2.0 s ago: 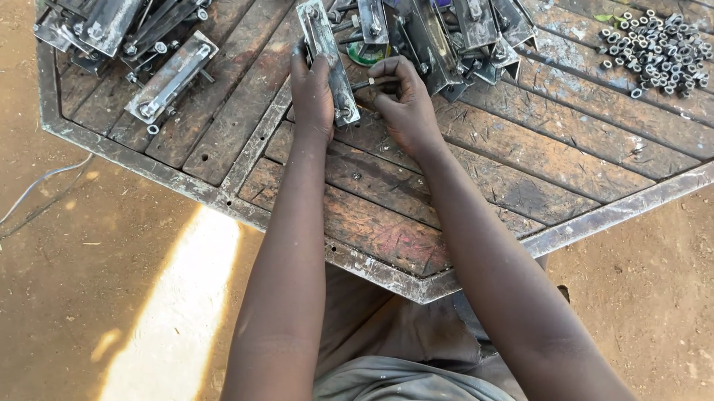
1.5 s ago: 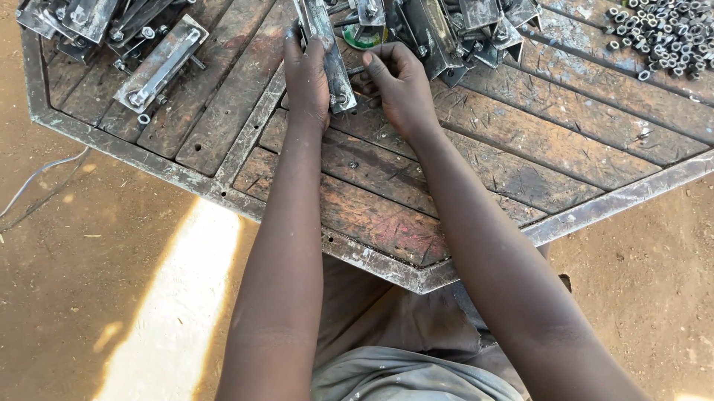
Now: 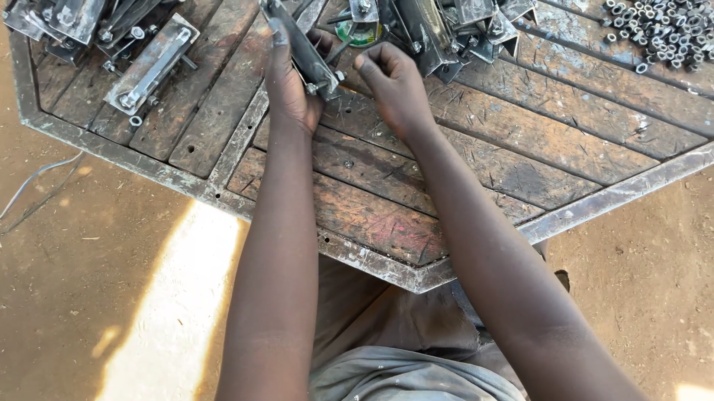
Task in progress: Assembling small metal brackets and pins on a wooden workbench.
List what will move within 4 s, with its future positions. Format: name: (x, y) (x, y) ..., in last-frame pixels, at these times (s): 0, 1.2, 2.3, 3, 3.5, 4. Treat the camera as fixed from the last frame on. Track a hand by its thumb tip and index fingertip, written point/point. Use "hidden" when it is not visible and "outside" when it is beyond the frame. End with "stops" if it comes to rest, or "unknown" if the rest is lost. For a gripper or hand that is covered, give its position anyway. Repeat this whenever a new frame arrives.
metal bracket with protruding bolts: (301, 47) (292, 50) (288, 53) stops
left hand: (277, 25)/(313, 31) (277, 31)/(292, 33) (273, 31)/(291, 31) (277, 35)/(293, 31) (278, 36)/(298, 35) (278, 36)/(298, 35)
right hand: (357, 58)/(362, 74) (362, 89)/(348, 69) (354, 102)/(330, 77) (342, 98)/(348, 90) (338, 96)/(329, 78) (340, 98)/(340, 89)

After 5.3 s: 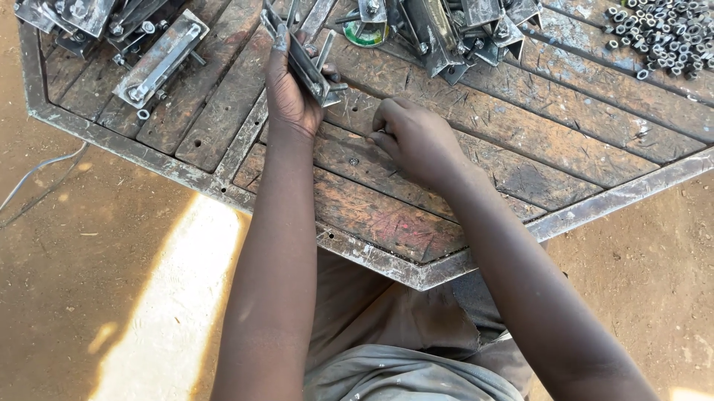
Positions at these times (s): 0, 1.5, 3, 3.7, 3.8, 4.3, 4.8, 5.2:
metal bracket with protruding bolts: (299, 56) (346, 60) (338, 62) (340, 63) (340, 63) (343, 64) (344, 61) (350, 60)
left hand: (282, 34)/(306, 35) (350, 39)/(359, 33) (335, 36)/(351, 28) (337, 37)/(348, 40) (337, 38)/(351, 53) (343, 42)/(353, 47) (344, 39)/(357, 46) (353, 34)/(365, 41)
right hand: (374, 134)/(380, 130) outside (359, 11)/(394, 33) (365, 18)/(374, 22) (364, 15)/(370, 20) (364, 15)/(379, 25) (368, 15)/(393, 27) (374, 7)/(395, 30)

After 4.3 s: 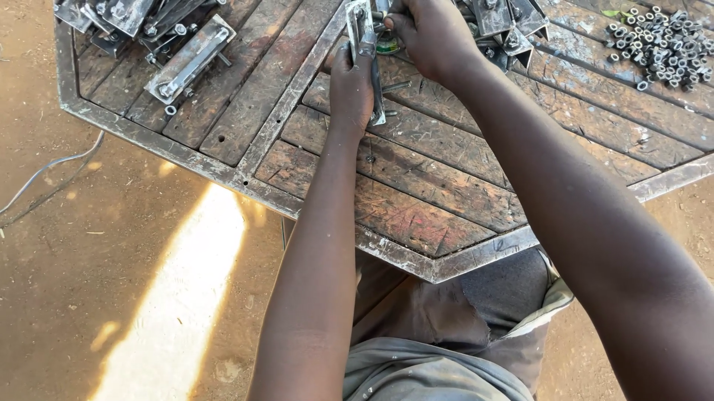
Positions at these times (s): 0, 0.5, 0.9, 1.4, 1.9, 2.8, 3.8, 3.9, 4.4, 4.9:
right hand: (389, 19)/(402, 29) (393, 19)/(415, 31) (398, 12)/(416, 34) (393, 13)/(415, 42) (399, 21)/(406, 28) (396, 8)/(418, 44) (399, 35)/(411, 12) (406, 3)/(418, 27) (413, 42)/(409, 24) (418, 31)/(415, 19)

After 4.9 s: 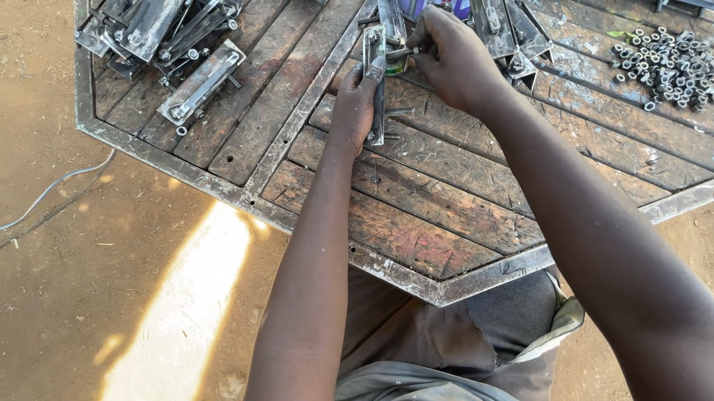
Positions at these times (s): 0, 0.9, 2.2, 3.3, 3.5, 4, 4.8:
metal bracket with protruding bolts: (376, 86) (374, 85) (373, 87) (372, 85) (367, 80) outside (423, 16)
metal bracket with bolts and nuts: (202, 84) (202, 84) (202, 84) (202, 84) (202, 84) (202, 84) (217, 60)
left hand: (380, 64)/(388, 72) (378, 61)/(386, 67) (377, 67)/(387, 75) (377, 67)/(387, 72) (368, 54)/(378, 58) outside (231, 89)/(194, 77)
right hand: (422, 59)/(418, 48) (446, 42)/(436, 29) (408, 43)/(408, 37) (416, 52)/(415, 35) (436, 45)/(428, 36) (449, 91)/(446, 86) (442, 101)/(438, 93)

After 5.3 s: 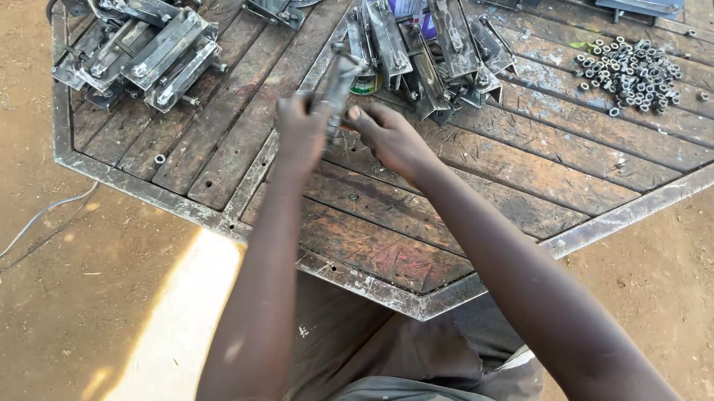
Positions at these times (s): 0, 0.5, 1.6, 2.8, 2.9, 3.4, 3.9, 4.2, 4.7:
metal bracket with bolts and nuts: (336, 95) (365, 114) (315, 118) (307, 119) (308, 119) (306, 118) stops
left hand: (344, 113)/(338, 101) (321, 91)/(334, 88) (275, 81)/(305, 88) (265, 86)/(305, 97) (270, 86)/(306, 98) (266, 85)/(305, 95) stops
right hand: (349, 103)/(342, 111) (362, 93)/(351, 106) (353, 122)/(366, 129) (347, 128)/(350, 108) (344, 118)/(366, 126) (349, 132)/(354, 110) (344, 126)/(352, 138) (349, 121)/(358, 128) (352, 129)/(345, 102)

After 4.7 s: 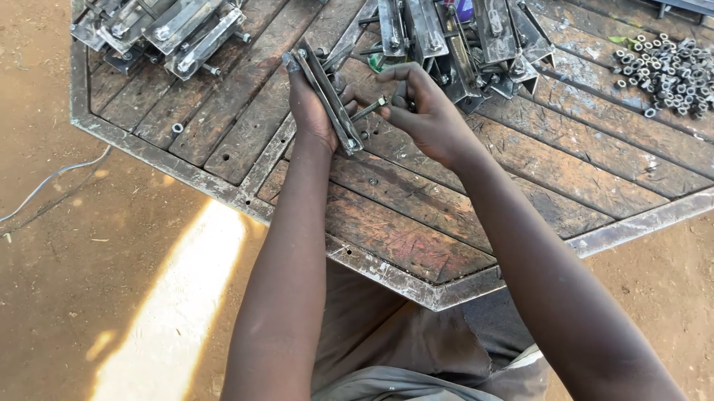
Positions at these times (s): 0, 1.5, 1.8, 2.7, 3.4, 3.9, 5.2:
metal bracket with bolts and nuts: (328, 98) (343, 99) (338, 101) (340, 99) (343, 99) (340, 98) (354, 102)
left hand: (292, 60)/(334, 68) (311, 58)/(341, 71) (308, 54)/(326, 71) (301, 50)/(336, 64) (305, 55)/(336, 69) (304, 56)/(331, 68) (333, 50)/(350, 58)
right hand: (382, 111)/(377, 82) (382, 117)/(378, 105) (397, 136)/(371, 112) (365, 113)/(385, 134) (368, 117)/(366, 123) (379, 132)/(366, 118) (374, 40)/(354, 58)

